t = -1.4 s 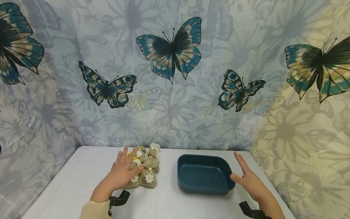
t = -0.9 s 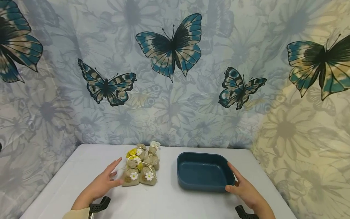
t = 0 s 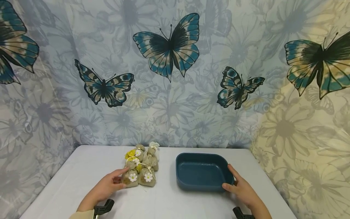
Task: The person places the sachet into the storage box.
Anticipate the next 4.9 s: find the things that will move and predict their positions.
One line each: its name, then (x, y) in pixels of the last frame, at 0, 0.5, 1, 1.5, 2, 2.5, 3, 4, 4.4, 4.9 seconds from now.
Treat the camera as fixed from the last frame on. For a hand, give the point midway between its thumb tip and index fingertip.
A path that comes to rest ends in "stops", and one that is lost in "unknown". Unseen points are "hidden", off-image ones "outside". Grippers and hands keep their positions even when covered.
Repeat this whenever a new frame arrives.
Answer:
burlap sachet with white flower: (130, 177) (130, 178) (129, 179) (130, 180) (129, 180) (129, 177) (128, 173) (154, 167) (164, 160) (175, 156)
left hand: (132, 177) (133, 180) (134, 182) (136, 182) (134, 182) (132, 178) (131, 174) (156, 163) (167, 156) (179, 153)

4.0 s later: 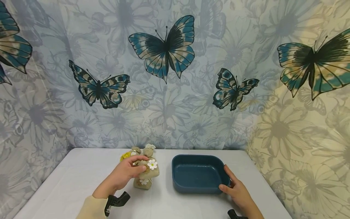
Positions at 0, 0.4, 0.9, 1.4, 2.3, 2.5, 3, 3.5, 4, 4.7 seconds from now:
burlap sachet with white flower: (149, 168) (159, 161) (170, 158) (184, 152) (187, 161) (187, 163) (187, 164) (183, 165) stops
left hand: (152, 164) (162, 157) (175, 155) (188, 149) (192, 159) (192, 160) (191, 162) (187, 164) (186, 163) (183, 157)

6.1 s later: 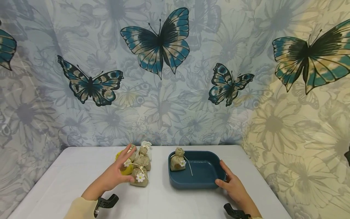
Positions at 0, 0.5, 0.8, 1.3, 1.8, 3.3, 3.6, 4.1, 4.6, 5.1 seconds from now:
burlap sachet with white flower: (139, 176) (139, 176) (139, 176) (139, 178) (138, 180) stops
left hand: (139, 164) (137, 169) (139, 171) (142, 177) (143, 179) (144, 183) (143, 183) (141, 181) stops

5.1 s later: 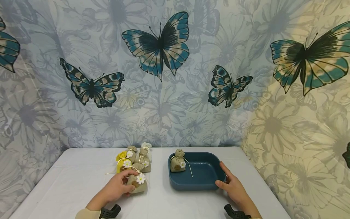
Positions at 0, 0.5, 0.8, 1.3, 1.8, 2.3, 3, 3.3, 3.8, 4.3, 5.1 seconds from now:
burlap sachet with white flower: (138, 182) (139, 180) (141, 180) (155, 171) (168, 164) (179, 165) (183, 172) (182, 175) stops
left hand: (141, 182) (142, 181) (144, 180) (158, 171) (171, 164) (183, 165) (186, 172) (186, 175) (185, 173) (178, 172) (139, 155)

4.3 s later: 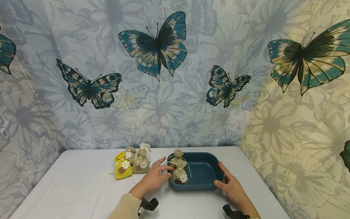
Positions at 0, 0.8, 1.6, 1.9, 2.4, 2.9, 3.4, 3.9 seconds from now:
yellow sachet with white flower: (124, 167) (124, 167) (124, 168) (124, 168) (124, 169) (126, 172) (126, 168) (131, 161)
left hand: (176, 172) (137, 156) (128, 164) (126, 166) (127, 169) (128, 171) (128, 167) (134, 160)

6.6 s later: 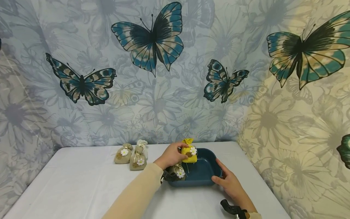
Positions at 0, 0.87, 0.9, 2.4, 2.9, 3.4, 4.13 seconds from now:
left hand: (194, 153) (192, 156) (192, 156) (163, 150) (142, 151) (138, 157) (142, 161)

